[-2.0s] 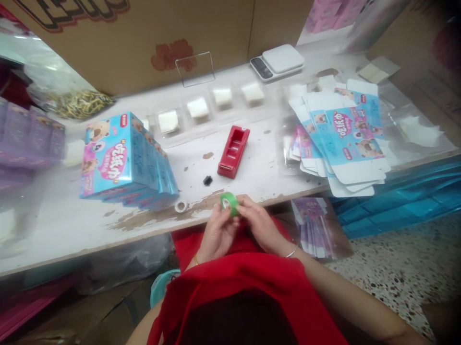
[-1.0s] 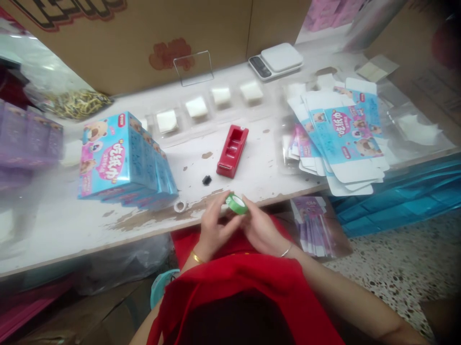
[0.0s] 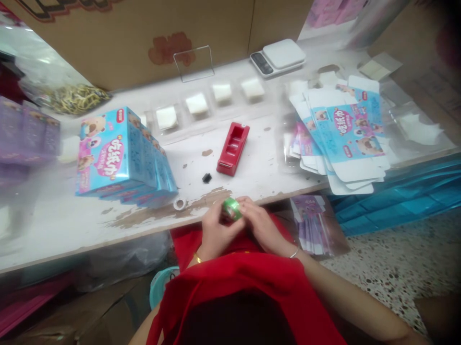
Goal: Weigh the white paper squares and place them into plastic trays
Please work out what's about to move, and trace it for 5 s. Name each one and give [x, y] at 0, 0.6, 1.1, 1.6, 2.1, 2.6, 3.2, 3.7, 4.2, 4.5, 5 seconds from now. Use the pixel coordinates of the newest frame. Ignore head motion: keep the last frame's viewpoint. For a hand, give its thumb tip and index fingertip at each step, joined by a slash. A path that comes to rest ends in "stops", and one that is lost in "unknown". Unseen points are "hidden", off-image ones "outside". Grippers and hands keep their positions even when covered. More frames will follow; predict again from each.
green tape roll: [231, 208] [230, 207] [232, 205] [234, 210] [231, 202] [231, 205] [238, 209] [238, 212] [238, 218] [236, 216] [246, 209]
left hand: [242, 216]/[235, 210] [241, 213]/[234, 206] [244, 213]/[237, 203] [243, 220]/[236, 217] [242, 209]/[234, 201] [244, 211]/[234, 204] [236, 213]/[238, 197] [232, 213]/[234, 207] [236, 222]/[244, 212] [237, 220]/[242, 213] [244, 224]/[244, 197]
right hand: [239, 207]/[232, 212] [238, 208]/[229, 212] [240, 205]/[232, 205] [239, 206]/[238, 215] [237, 206]/[234, 210] [236, 201]/[234, 209] [240, 206]/[240, 219] [244, 213]/[241, 226] [244, 218]/[246, 231] [239, 213]/[241, 224] [252, 195]/[254, 212]

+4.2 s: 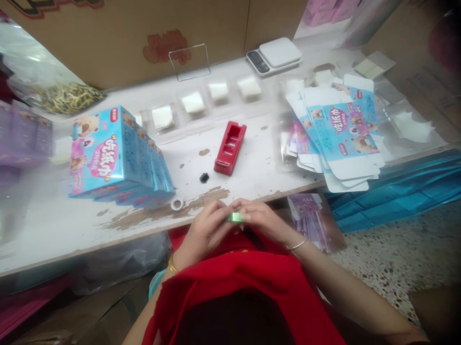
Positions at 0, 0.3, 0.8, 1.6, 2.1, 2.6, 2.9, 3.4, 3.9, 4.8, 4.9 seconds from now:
green tape roll: [236, 218] [233, 215] [244, 209] [231, 206] [231, 208] [235, 202] [235, 204] [229, 215] [218, 220] [228, 222] [227, 223]
left hand: [233, 222]/[241, 211] [234, 219]/[240, 212] [241, 224]/[241, 196] [239, 213]/[230, 203] [239, 214]/[232, 215] [244, 214]/[233, 198] [237, 209]/[232, 199] [226, 218]/[229, 206] [215, 224]/[215, 210] [230, 228]/[229, 216] [229, 227]/[230, 215]
right hand: [241, 218]/[243, 230] [237, 212]/[239, 223] [249, 194]/[252, 211] [238, 215]/[234, 210] [235, 207]/[236, 217] [245, 191]/[236, 197] [244, 194]/[235, 201] [186, 214]/[185, 210] unknown

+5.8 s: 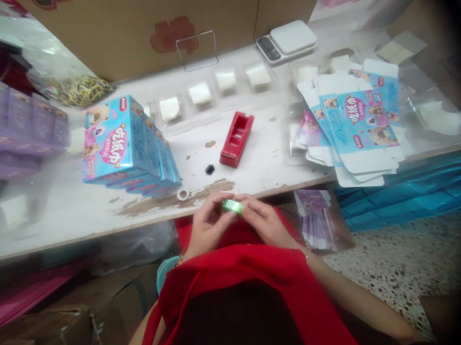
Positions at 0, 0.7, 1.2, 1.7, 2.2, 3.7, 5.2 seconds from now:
right hand: [241, 209]/[239, 221] [241, 204]/[236, 217] [242, 204]/[235, 213] [245, 204]/[234, 207] [245, 208]/[233, 207] [242, 214]/[233, 216] [238, 220]/[228, 213]

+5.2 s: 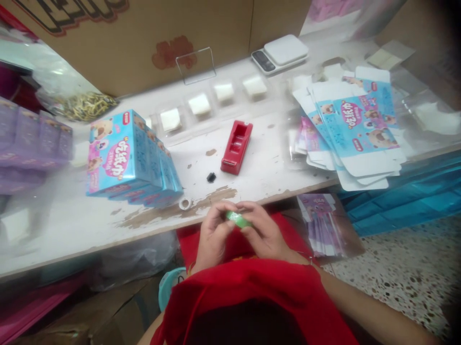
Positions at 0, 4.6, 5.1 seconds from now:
right hand: [242, 230]/[231, 222] outside outside

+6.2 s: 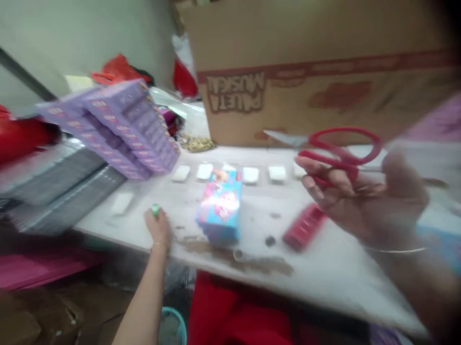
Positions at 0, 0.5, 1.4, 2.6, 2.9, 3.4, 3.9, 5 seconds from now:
green tape roll: [156, 211] outside [286, 317] [294, 335] [292, 337] [293, 339] [298, 342] outside
red-handled scissors: [324, 153] [321, 233] outside outside outside outside outside outside
left hand: [159, 210]/[159, 212] outside [305, 344]/[300, 323] [283, 319]/[298, 342] [279, 309]/outside [281, 309]/[297, 344] [291, 334]/[300, 343] outside

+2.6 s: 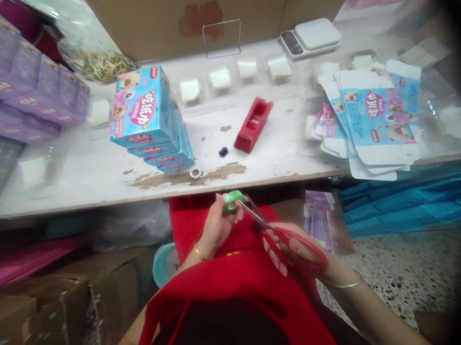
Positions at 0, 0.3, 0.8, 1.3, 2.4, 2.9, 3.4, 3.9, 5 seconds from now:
green tape roll: [233, 200] [232, 203] [235, 204] [237, 204] [243, 207] [243, 211] [246, 215] [245, 207] [252, 211]
red-handled scissors: [277, 235] [279, 234] [276, 230] [281, 237] [290, 238] [289, 244] [291, 224] [280, 142] [283, 145]
left hand: [221, 193]/[239, 205] [219, 190]/[239, 207] [222, 190]/[239, 207] [229, 200]/[241, 205] [238, 217]/[250, 217] [243, 223]/[250, 224] [240, 226]/[245, 227] [239, 211]/[238, 211] [244, 215]/[241, 220]
right hand: [286, 241]/[266, 250] [282, 229]/[268, 253] [275, 218]/[269, 251] [281, 230]/[273, 257] [291, 223]/[286, 266] [290, 237]/[285, 271] [285, 229]/[286, 236] [274, 157]/[278, 149] [260, 215]/[258, 222]

